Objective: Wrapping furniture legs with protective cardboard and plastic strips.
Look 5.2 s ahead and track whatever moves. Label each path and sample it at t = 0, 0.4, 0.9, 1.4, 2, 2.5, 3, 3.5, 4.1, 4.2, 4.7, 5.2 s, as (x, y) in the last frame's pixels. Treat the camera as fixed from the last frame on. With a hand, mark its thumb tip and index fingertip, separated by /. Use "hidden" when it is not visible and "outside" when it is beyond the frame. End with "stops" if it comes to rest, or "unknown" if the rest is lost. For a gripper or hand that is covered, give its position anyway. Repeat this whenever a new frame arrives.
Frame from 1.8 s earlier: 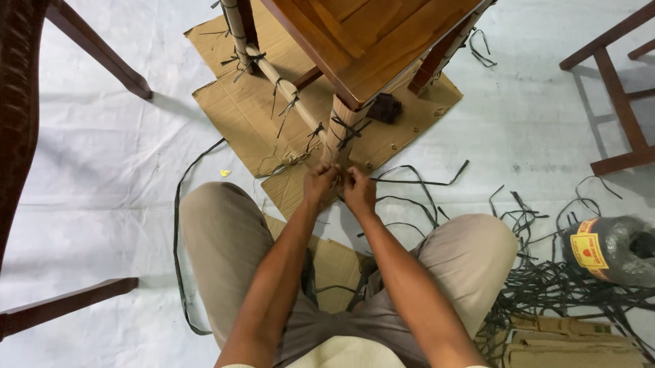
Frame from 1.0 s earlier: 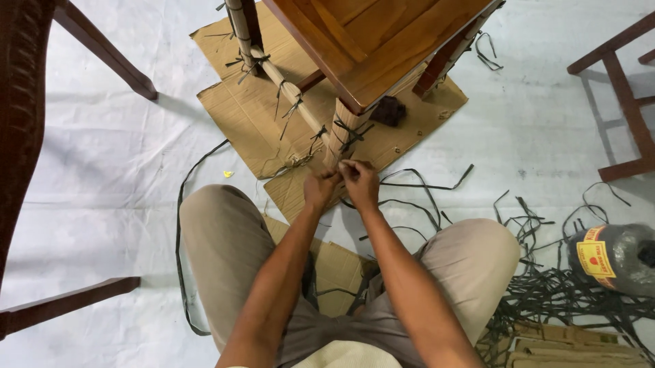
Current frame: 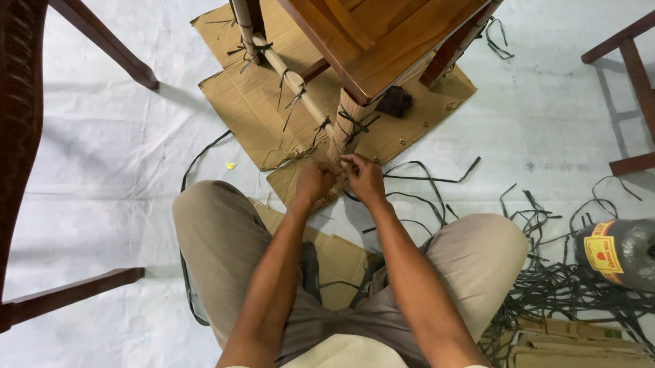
left hand: (333, 173)/(337, 172) (328, 162)/(323, 160) (333, 153)/(334, 158) (335, 156)/(339, 158) (336, 165)/(341, 155) (333, 166)/(330, 165) (332, 165)/(328, 162) (329, 160)/(326, 161) (324, 154)/(321, 157) (325, 154)/(321, 155) (324, 155)/(323, 158) (333, 168)/(338, 164)
right hand: (343, 162)/(343, 156) (342, 162)/(341, 157) (342, 164)/(343, 158) (342, 161)/(346, 159) (342, 162)/(343, 158) (343, 165)/(342, 161) (356, 156)/(359, 155) (358, 154)/(361, 153) (348, 167)/(354, 165) (351, 166)/(356, 164) (360, 163)/(364, 161) (348, 162)/(345, 155)

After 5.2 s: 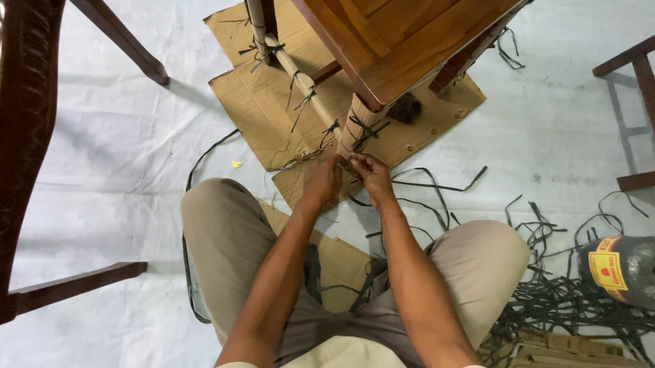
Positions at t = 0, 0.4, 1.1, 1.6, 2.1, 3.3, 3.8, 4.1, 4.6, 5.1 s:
black plastic strip: (347, 156) (347, 158) (347, 157) (348, 155) (347, 154) (346, 155) (344, 156) (346, 154) (349, 156) (376, 139)
left hand: (339, 167)/(344, 164) (343, 165)/(344, 165) (342, 158)/(341, 160) (342, 157)/(340, 158) (343, 158)/(340, 159) (341, 157)/(339, 156) (341, 153)/(339, 153) (343, 154)/(343, 154) (347, 157)/(345, 154) (358, 177)/(354, 179)
right hand: (354, 162)/(351, 155) (348, 165)/(349, 157) (349, 164)/(352, 160) (350, 161)/(349, 158) (351, 161)/(349, 157) (347, 165)/(344, 160) (345, 165)/(345, 163) (345, 164)/(344, 163) (360, 167)/(351, 162) (360, 183)/(359, 184)

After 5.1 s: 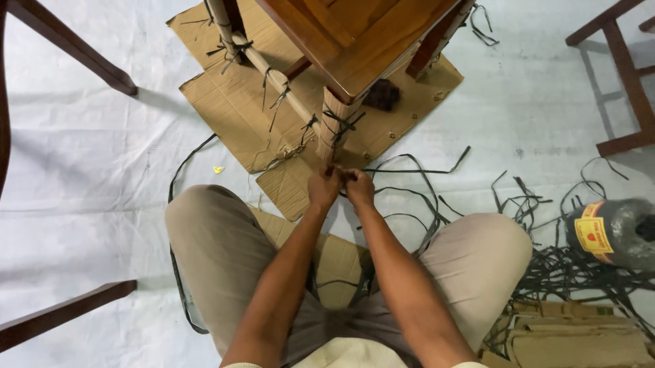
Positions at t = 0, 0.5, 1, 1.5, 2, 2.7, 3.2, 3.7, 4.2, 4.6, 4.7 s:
black plastic strip: hidden hidden hidden hidden hidden hidden (494, 253) (481, 245) (422, 223) (412, 209) (409, 206)
left hand: (339, 167)/(336, 169) (360, 192)/(356, 193) (408, 218)/(403, 219) (436, 244)/(428, 241) (414, 236)/(407, 235) (406, 241)/(401, 236) (398, 242)/(393, 236) (399, 235)/(394, 231) (424, 215)/(424, 210) (411, 192)/(408, 196) (405, 184)/(399, 191)
right hand: (342, 173)/(341, 174) (369, 194)/(368, 194) (416, 230)/(413, 231) (445, 259)/(445, 258) (465, 252)/(471, 251) (467, 251)/(468, 251) (492, 248)/(504, 243) (485, 244)/(489, 239) (426, 233)/(424, 224) (414, 225)/(414, 221) (413, 226)/(412, 220)

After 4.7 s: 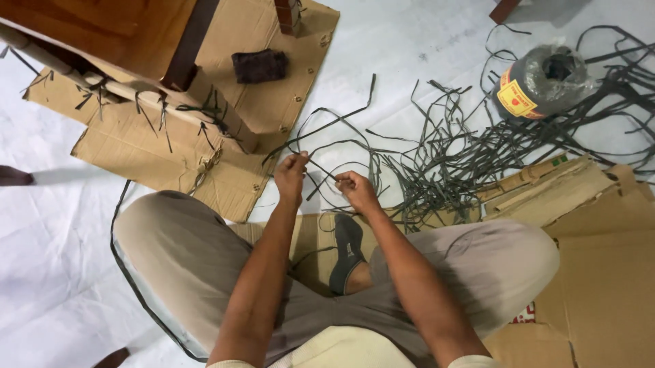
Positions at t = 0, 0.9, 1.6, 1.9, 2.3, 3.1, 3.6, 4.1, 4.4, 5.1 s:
black plastic strip: (322, 170) (308, 172) (267, 179) (240, 199) (243, 195) (251, 146) (233, 135) (204, 130) (210, 133) (211, 145)
left hand: (305, 154)/(305, 162) (302, 164)/(304, 167) (252, 172)/(260, 177) (230, 196)/(239, 198) (226, 193)/(235, 196) (205, 150)/(208, 151) (209, 134)/(207, 130) (196, 130)/(201, 131) (198, 149)/(204, 150) (218, 157)/(224, 158)
right hand: (337, 185)/(335, 180) (311, 174)/(312, 162) (278, 183)/(282, 188) (244, 195)/(247, 196) (250, 195)/(258, 195) (278, 128)/(279, 133) (240, 113)/(245, 114) (227, 116)/(218, 113) (236, 119)/(240, 119) (248, 150)/(250, 155)

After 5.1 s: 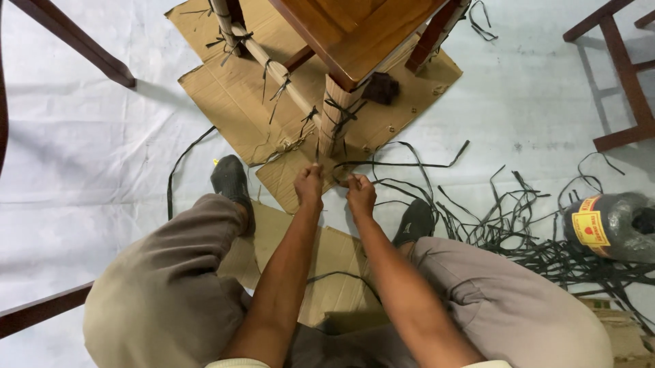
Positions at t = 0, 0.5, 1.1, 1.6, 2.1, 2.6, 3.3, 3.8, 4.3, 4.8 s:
black plastic strip: (318, 151) (329, 163) (329, 165) (331, 167) (328, 153) (326, 154) (328, 155) (327, 157) (329, 153) (325, 157)
left hand: (316, 164)/(320, 168) (331, 174)/(332, 178) (334, 174)/(331, 178) (334, 176)/(332, 178) (335, 179)/(336, 176) (323, 168)/(321, 171) (327, 162)/(325, 163) (324, 158)/(328, 160) (325, 159)/(328, 161) (325, 166)/(324, 160)
right hand: (349, 175)/(347, 179) (343, 180)/(343, 180) (330, 188)/(330, 189) (347, 174)/(348, 175) (330, 161)/(334, 156) (334, 164)/(331, 153) (332, 162)/(330, 156) (332, 164)/(331, 162) (333, 158)/(337, 158) (331, 162)/(330, 158)

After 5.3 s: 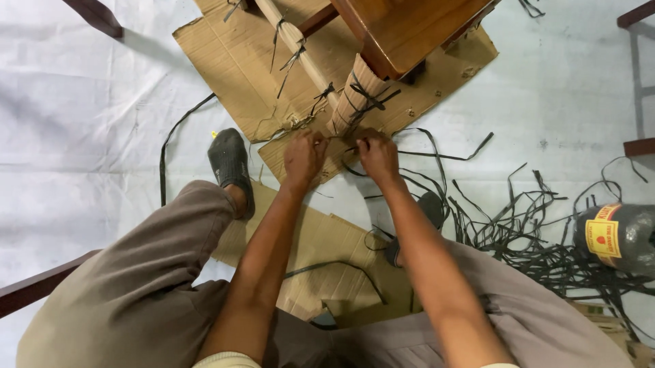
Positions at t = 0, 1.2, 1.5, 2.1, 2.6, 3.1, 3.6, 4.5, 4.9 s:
black plastic strip: (339, 136) (339, 144) (342, 150) (342, 145) (339, 142) (345, 151) (345, 149) stops
left hand: (328, 141)/(322, 143) (335, 159)/(335, 153) (334, 160)/(337, 158) (326, 154)/(332, 153) (321, 144)/(326, 143) (341, 163)/(345, 161) (343, 163)/(344, 159) (325, 150)/(333, 145) (341, 144)/(343, 147)
right hand: (358, 140)/(360, 137) (356, 155)/(359, 147) (349, 162)/(349, 158) (362, 152)/(357, 152) (368, 139)/(365, 142) (346, 170)/(345, 167) (348, 151)/(352, 150) stops

